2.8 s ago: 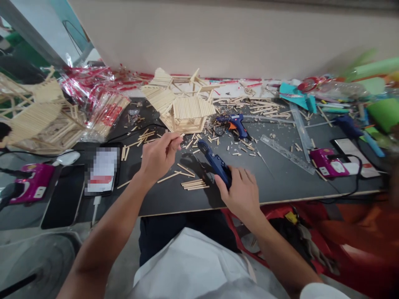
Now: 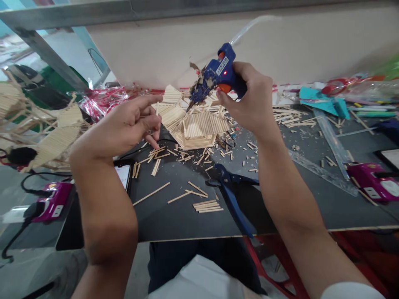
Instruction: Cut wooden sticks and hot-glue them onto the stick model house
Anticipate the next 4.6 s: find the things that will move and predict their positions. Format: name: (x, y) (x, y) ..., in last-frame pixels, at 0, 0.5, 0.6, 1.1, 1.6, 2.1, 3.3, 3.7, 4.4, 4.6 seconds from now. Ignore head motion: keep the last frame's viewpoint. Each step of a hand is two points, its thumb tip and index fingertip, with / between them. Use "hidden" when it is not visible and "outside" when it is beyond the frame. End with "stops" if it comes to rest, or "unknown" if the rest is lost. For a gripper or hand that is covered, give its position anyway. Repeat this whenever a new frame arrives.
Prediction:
blue hot glue gun: (218, 75) (209, 86) (207, 89) (201, 97) (201, 97) (203, 95) (204, 90) (205, 88) (206, 84) (207, 82)
short wooden stick: (157, 109) (145, 104) (151, 107) (147, 100) (145, 96) (138, 90) (170, 116) (178, 122) (182, 124) (182, 124)
left hand: (166, 120)/(172, 96) (160, 111)/(163, 93) (158, 114)/(163, 95) (159, 109)/(158, 86) (159, 115)/(150, 81) (158, 109)/(143, 76) (176, 129)/(168, 111) (182, 132)/(176, 116) (186, 135)/(182, 119) (186, 134)/(182, 118)
right hand: (220, 93)/(221, 73) (216, 102)/(211, 81) (213, 103)/(209, 84) (209, 109)/(206, 101) (208, 107)/(206, 99) (211, 106)/(206, 97) (205, 102)/(206, 92) (206, 100)/(204, 86) (209, 99)/(201, 76) (208, 97)/(206, 76)

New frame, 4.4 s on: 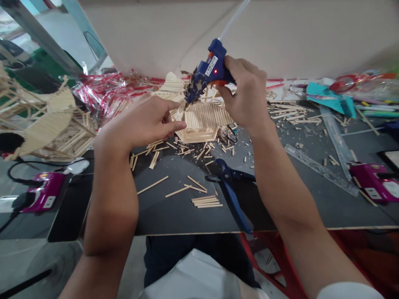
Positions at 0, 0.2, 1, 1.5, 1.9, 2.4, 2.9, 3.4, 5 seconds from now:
blue hot glue gun: (211, 68) (213, 66) (224, 62) (223, 63) (223, 63) (227, 61) (227, 62) (227, 63) (257, 124)
left hand: (186, 125)/(182, 109) (186, 125)/(183, 109) (186, 123)/(183, 114) (187, 122)/(185, 113) (187, 125)/(185, 107) (185, 127)/(183, 113) (184, 127)/(182, 115) (185, 128)/(182, 115) (162, 179)/(169, 188)
right hand: (213, 86)/(206, 59) (212, 85)/(211, 60) (217, 83)/(222, 63) (217, 83)/(223, 66) (218, 83)/(223, 66) (222, 83)/(226, 66) (225, 83)/(227, 70) (225, 83)/(226, 71) (251, 131)/(260, 132)

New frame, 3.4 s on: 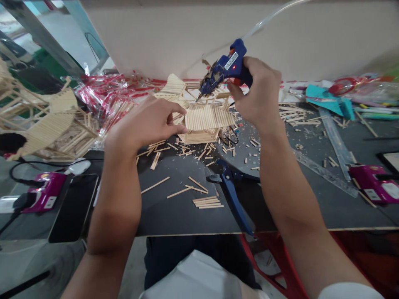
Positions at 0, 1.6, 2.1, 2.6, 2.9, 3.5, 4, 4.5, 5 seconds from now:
blue hot glue gun: (229, 66) (257, 125) (263, 137) stops
short wooden stick: (178, 193) (178, 193) (178, 193) (178, 193) (178, 193) (175, 188) (191, 148) (185, 142) (184, 131)
left hand: (187, 129)/(184, 116) (165, 179)/(172, 189) (164, 172)/(162, 184) (170, 176)/(174, 176) (158, 170)/(162, 171) (153, 169)/(151, 172) (189, 152)/(191, 153) (191, 134)/(185, 139) (188, 123)/(188, 137)
right hand: (227, 85)/(228, 74) (252, 132)/(260, 133) unknown

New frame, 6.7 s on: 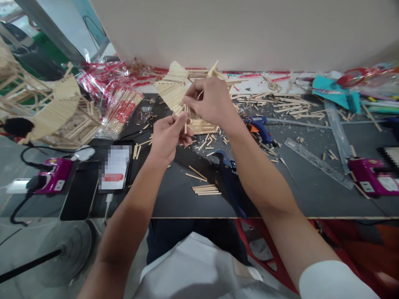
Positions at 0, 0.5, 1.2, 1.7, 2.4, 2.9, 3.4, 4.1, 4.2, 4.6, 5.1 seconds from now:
short wooden stick: (186, 119) (185, 117) (187, 113) (187, 112) (211, 147) (207, 147) (207, 147) (204, 142) (204, 139) (203, 139) (201, 141)
left hand: (188, 111)/(188, 124) (190, 115)/(193, 126) (191, 121)/(190, 129) (191, 119)/(190, 128) (204, 150)/(207, 153) (204, 150)/(205, 156) (204, 150)/(203, 158) (199, 136)/(205, 138) (202, 137)/(206, 138) (211, 144)/(211, 142) (207, 141)/(205, 143)
right hand: (184, 100)/(186, 103) (184, 101)/(185, 104) (184, 101)/(185, 105) (184, 100)/(184, 104) (213, 146)/(211, 147) (211, 145)/(207, 147) (212, 145)/(207, 147) (212, 143)/(209, 143) (214, 141)/(212, 141) (214, 142)/(212, 141) (214, 144)/(211, 143)

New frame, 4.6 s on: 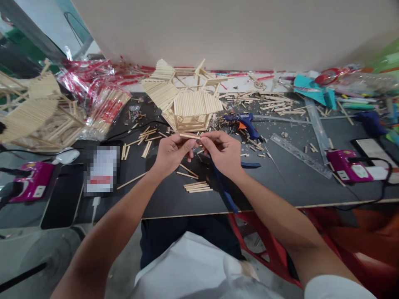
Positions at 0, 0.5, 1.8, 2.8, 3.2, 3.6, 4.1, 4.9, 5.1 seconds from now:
blue-handled cutter: (220, 179) (220, 179) (220, 179) (218, 161) (211, 157) (210, 157) (210, 158) (207, 155) (207, 155)
short wooden stick: (190, 136) (189, 138) (191, 141) (196, 141) (198, 144) stops
left hand: (199, 141)/(200, 139) (195, 138)/(194, 141) (190, 143)/(192, 143) (191, 145)/(195, 142) (193, 147)/(197, 144) (193, 147)/(197, 146) (193, 148)/(197, 148) (192, 147)/(195, 145) (191, 147)/(195, 145)
right hand: (202, 139)/(201, 138) (202, 141)/(199, 141) (219, 145)/(220, 141) (224, 170)/(226, 181) (217, 168)/(212, 174) (215, 168)/(209, 171) (215, 168)/(209, 171) (210, 163)/(213, 177) (210, 163)/(214, 177)

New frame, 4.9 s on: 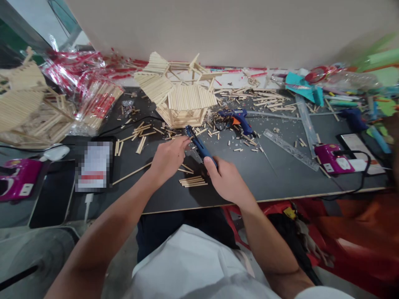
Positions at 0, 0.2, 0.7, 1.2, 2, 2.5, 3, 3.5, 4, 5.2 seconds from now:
blue-handled cutter: (201, 149) (201, 149) (202, 149) (202, 149) (201, 148) (200, 147) (198, 148) (211, 151) (211, 159) (210, 162)
short wooden stick: (190, 140) (190, 139) (190, 139) (191, 138) (191, 139) (190, 138) (184, 135) (179, 133) (168, 120) (169, 102)
left hand: (187, 142)/(189, 140) (186, 142)/(190, 140) (186, 141)/(190, 140) (187, 141)/(190, 139) (186, 141)/(190, 139) (186, 141)/(189, 140) (180, 137)/(185, 138) (181, 136)/(185, 126) (179, 127)/(172, 112) (175, 110)/(172, 96)
right hand: (205, 158)/(208, 171) (204, 158)/(208, 171) (205, 159)/(208, 172) (205, 159)/(208, 171) (205, 159)/(208, 170) (204, 159)/(208, 168) (202, 159)/(206, 166) (211, 163)/(219, 162) (210, 161)/(217, 147) (226, 143)/(224, 144)

